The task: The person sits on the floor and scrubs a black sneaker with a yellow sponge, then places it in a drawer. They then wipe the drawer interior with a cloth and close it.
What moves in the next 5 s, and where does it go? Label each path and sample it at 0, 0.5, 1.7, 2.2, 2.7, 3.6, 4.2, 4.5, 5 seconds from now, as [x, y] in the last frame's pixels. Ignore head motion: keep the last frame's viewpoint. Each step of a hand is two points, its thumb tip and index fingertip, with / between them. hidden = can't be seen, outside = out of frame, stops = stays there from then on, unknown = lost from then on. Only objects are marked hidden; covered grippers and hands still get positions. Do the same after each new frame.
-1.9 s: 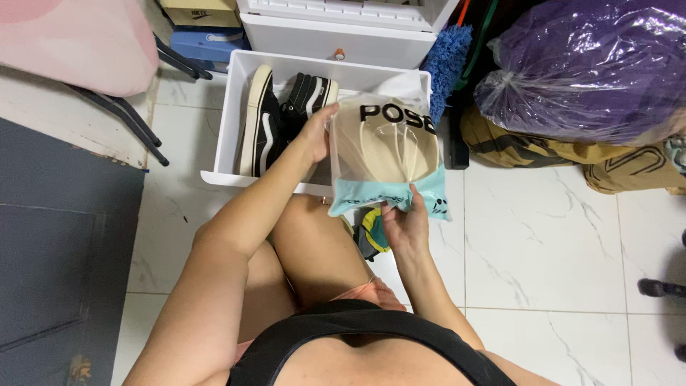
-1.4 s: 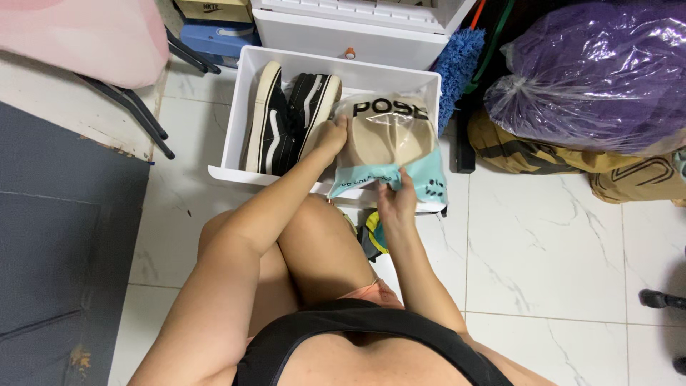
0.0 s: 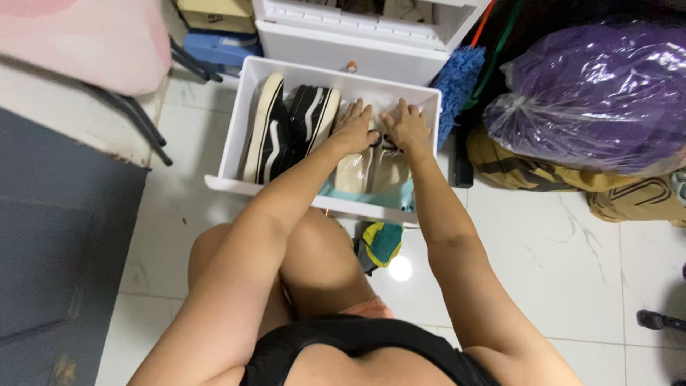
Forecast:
beige slippers in a POSE plastic bag: [375, 159] [374, 162] [369, 150] [371, 154] [375, 139] [366, 138] stops
gray and green cleaning cloth: [363, 257] [363, 257] [363, 257] [363, 257] [363, 257] [368, 260] [444, 183] [434, 78] outside
black sneaker with white stripe: [267, 131] [267, 131] [267, 131] [272, 127] [268, 117] [256, 108] stops
left hand: [376, 135]/[368, 107] [383, 120]/[377, 105] [227, 123]/[210, 118] [236, 146]/[230, 146] [235, 143]/[222, 138] [355, 217]/[367, 190] [428, 165]/[427, 146] [414, 42]/[411, 46] outside
right hand: [387, 115]/[401, 102] [396, 110]/[402, 109] [422, 193]/[440, 185] [420, 190]/[427, 189] [428, 173]/[437, 177] [362, 257]/[366, 255] [461, 167]/[465, 144] [440, 70]/[444, 36] outside

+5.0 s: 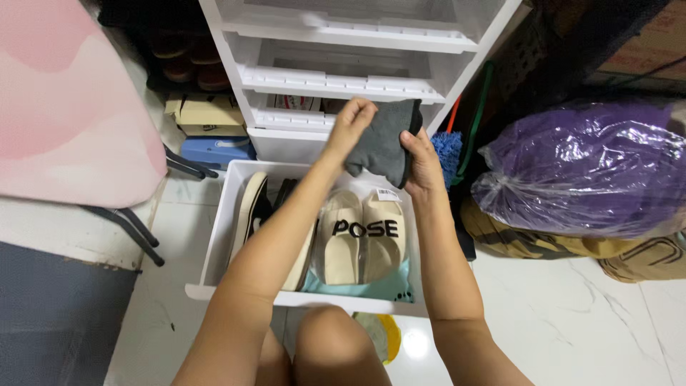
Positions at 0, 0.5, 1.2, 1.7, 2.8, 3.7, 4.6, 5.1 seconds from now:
gray and green cleaning cloth: [384, 142] [446, 45] [343, 26] [251, 15] [351, 18] [338, 44] [394, 31] [308, 29]
left hand: [375, 107]/[378, 110] [340, 93]/[340, 46] [314, 156]/[291, 133] [312, 168]/[303, 160] [273, 27]/[257, 5] [265, 46]/[243, 7] [321, 167]/[309, 131] [275, 80]/[267, 25]
right hand: [402, 136]/[398, 118] [428, 55]/[458, 36] [332, 45]/[343, 33] [261, 44]/[264, 30] outside outside [382, 54]/[394, 30] [313, 49]/[297, 24]

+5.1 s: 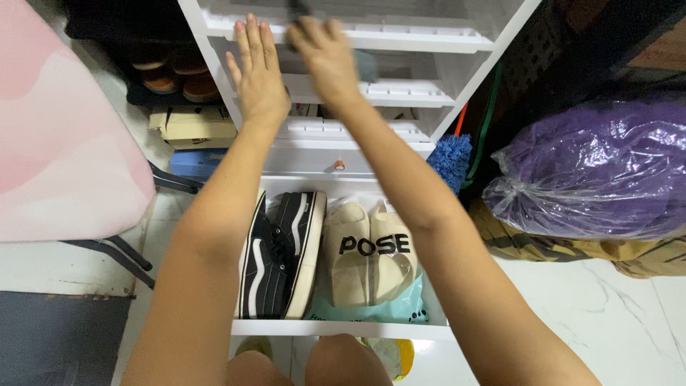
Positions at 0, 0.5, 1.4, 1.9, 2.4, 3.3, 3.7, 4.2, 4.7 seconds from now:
beige slippers in a POSE plastic bag: [371, 258] [371, 258] [371, 258] [371, 258] [371, 258] [371, 258] [366, 257] [412, 205] [422, 134]
white plastic drawer: [327, 257] [327, 257] [327, 257] [327, 257] [327, 257] [328, 244] [322, 245] [348, 195] [355, 153]
gray and green cleaning cloth: [305, 30] [470, 62] [485, 43] [356, 57] [238, 2] [455, 320] [447, 327] [526, 296] [562, 208]
black sneaker with white stripe: [259, 263] [259, 263] [259, 263] [259, 263] [259, 263] [259, 263] [256, 262] [249, 208] [247, 154]
left hand: [270, 83]/[259, 25] [266, 84]/[256, 23] [268, 88]/[274, 21] [266, 91]/[263, 23] [214, 79]/[168, 29] [227, 296]/[206, 287] [219, 289]/[217, 272] [187, 257]/[186, 233] [175, 204]/[174, 181]
right hand: [311, 50]/[293, 23] [483, 56]/[492, 27] [500, 33]/[525, 10] [359, 52]/[355, 22] [177, 2]/outside [441, 292]/[449, 289] [428, 300]/[424, 292] [505, 264]/[498, 245] [527, 179]/[523, 167]

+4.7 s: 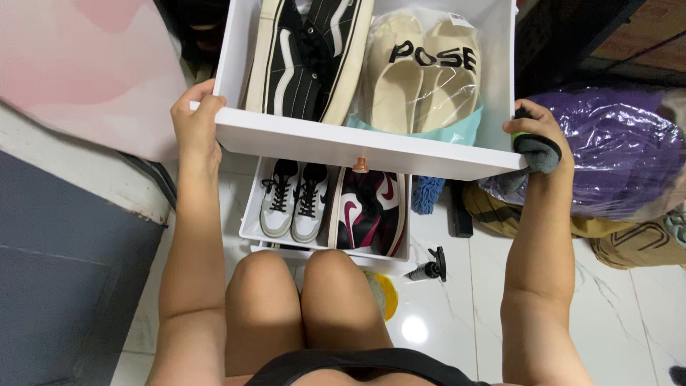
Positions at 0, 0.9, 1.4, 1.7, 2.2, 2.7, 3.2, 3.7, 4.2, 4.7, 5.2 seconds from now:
beige slippers in a POSE plastic bag: [424, 77] [437, 45] [444, 25] [440, 23] [447, 26] [451, 3] [434, 3] outside outside outside outside
white plastic drawer: [367, 91] [379, 65] [383, 51] [379, 53] [388, 58] [392, 35] [381, 39] outside [383, 19] [380, 11] [374, 7]
gray and green cleaning cloth: [535, 152] [548, 123] [563, 88] [564, 74] [576, 88] [523, 102] [426, 115] [399, 76] [402, 95] [402, 91] [401, 97]
black sneaker with white stripe: [283, 60] [296, 26] [302, 4] [296, 11] [301, 1] outside [286, 0] outside outside outside outside
left hand: [220, 98]/[220, 80] [232, 49]/[233, 36] [280, 43]/outside [340, 68]/[325, 33] [383, 89]/[376, 31] [392, 75]/[389, 17] [364, 67]/[363, 27] [297, 73]/[253, 42] [273, 84]/[233, 55] [263, 67]/[242, 53] [263, 70]/[240, 49]
right hand: [508, 126]/[506, 116] [525, 95]/[521, 84] [541, 52]/[537, 51] [539, 44]/[536, 45] [550, 52]/[545, 49] [519, 83]/[546, 51] [411, 84]/[433, 34] [393, 40]/[418, 4] [393, 62]/[418, 35] [394, 62]/[418, 29] [397, 65]/[419, 36]

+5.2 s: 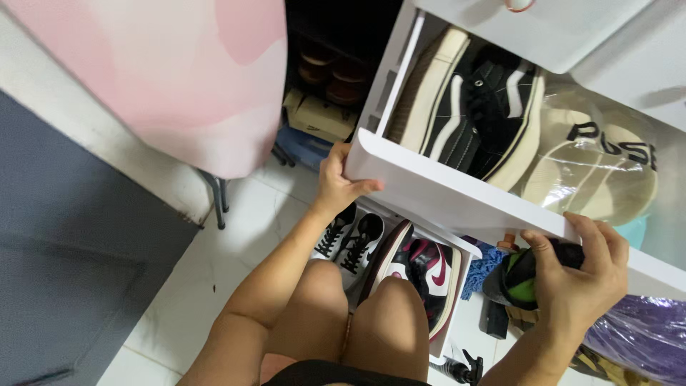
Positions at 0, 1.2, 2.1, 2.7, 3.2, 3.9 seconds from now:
beige slippers in a POSE plastic bag: [592, 161] [617, 180] [641, 160] [624, 151] [609, 153] [598, 160]
white plastic drawer: [525, 174] [529, 177] [536, 150] [530, 149] [532, 152] [527, 160]
gray and green cleaning cloth: [523, 274] [644, 285] [577, 216] [666, 266] [644, 265] [625, 273]
black sneaker with white stripe: [444, 103] [455, 104] [480, 85] [465, 80] [455, 82] [452, 86]
left hand: [381, 187]/[361, 149] [425, 181]/[412, 142] [567, 178]/[570, 149] [595, 174]/[588, 155] [571, 182]/[579, 157] [370, 92]/[373, 86]
right hand: [527, 237]/[569, 226] outside [560, 212]/[576, 194] outside outside outside

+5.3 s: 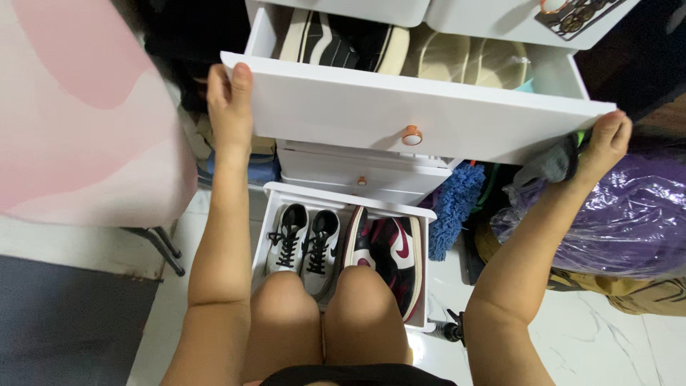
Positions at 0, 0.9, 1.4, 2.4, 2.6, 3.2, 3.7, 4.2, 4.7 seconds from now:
beige slippers in a POSE plastic bag: [472, 62] [467, 45] [470, 44] [437, 53] [452, 67] [468, 65] [470, 64] [463, 55] [479, 49]
white plastic drawer: [416, 86] [417, 71] [424, 73] [396, 79] [405, 92] [422, 95] [419, 91] [416, 86] [425, 84]
gray and green cleaning cloth: [555, 161] [551, 139] [555, 131] [472, 206] [380, 212] [365, 202] [359, 202] [357, 192] [360, 169]
black sneaker with white stripe: [317, 41] [316, 26] [315, 28] [290, 38] [303, 45] [312, 66] [313, 65] [313, 33] hidden
left hand: [240, 68]/[245, 76] [241, 59]/[229, 43] [246, 55]/[245, 34] [225, 91]/[221, 67] [231, 94]/[222, 69] [333, 45]/[320, 7] [336, 53]/[325, 29] [326, 55]/[343, 13] [381, 44]/[354, 51]
right hand: [620, 114]/[601, 121] [623, 87]/[603, 95] [624, 74]/[606, 83] [516, 173]/[517, 169] [383, 173]/[373, 169] [391, 162]/[381, 161] [386, 162]/[380, 159] [389, 152]/[381, 150] [397, 132]/[383, 137]

